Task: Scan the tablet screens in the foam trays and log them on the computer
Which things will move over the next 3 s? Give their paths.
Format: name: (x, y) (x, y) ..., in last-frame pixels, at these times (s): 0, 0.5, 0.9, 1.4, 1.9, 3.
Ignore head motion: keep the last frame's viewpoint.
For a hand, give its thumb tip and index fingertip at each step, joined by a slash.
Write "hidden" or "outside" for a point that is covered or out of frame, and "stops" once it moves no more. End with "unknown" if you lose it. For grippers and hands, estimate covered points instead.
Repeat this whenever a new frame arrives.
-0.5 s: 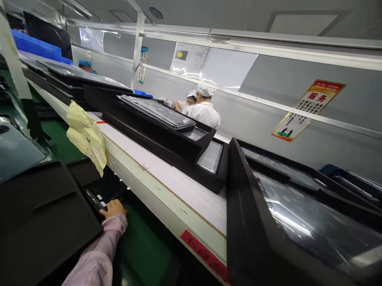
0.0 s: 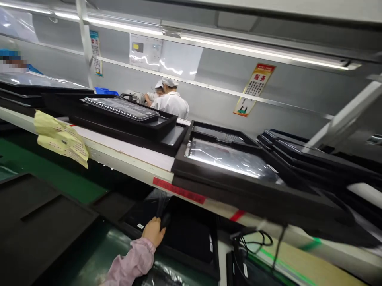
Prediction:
black two-slot foam tray: (134, 208) outside outside outside stops
film-covered tablet with two labels: (146, 211) outside outside outside outside outside
left hand: (162, 228)/(160, 226) outside outside outside outside unknown

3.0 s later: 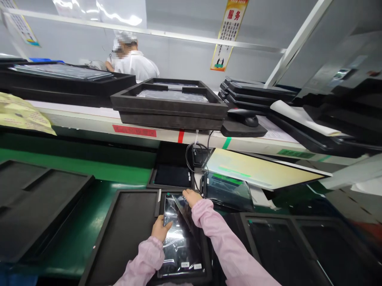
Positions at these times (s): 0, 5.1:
film-covered tablet with two labels: (179, 234) outside
right hand: (189, 196)/(184, 195) outside

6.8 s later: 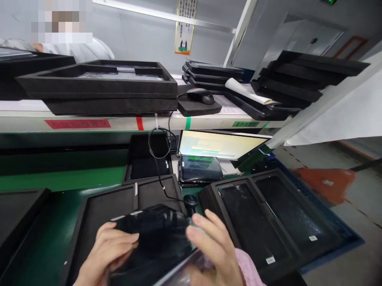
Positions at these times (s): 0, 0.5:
film-covered tablet with two labels: (152, 245) (130, 251)
left hand: (129, 253)/(129, 248) (93, 252)/(87, 235)
right hand: (186, 264)/(183, 244) (204, 276)/(212, 276)

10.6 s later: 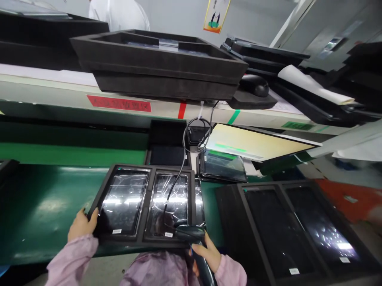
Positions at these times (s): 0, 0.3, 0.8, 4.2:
black corded barcode scanner: (196, 242) (190, 247) (193, 250) (183, 247)
black foam tray holding two tablets: (146, 205) (145, 205) (148, 213) (155, 208)
film-covered tablet with one label: (123, 203) (124, 203) (125, 212) (133, 209)
film-covered tablet with one label: (171, 205) (169, 206) (173, 206) (180, 202)
right hand: (193, 242)/(195, 229) (186, 243)/(191, 233) (187, 248)/(196, 234) (179, 248)/(184, 223)

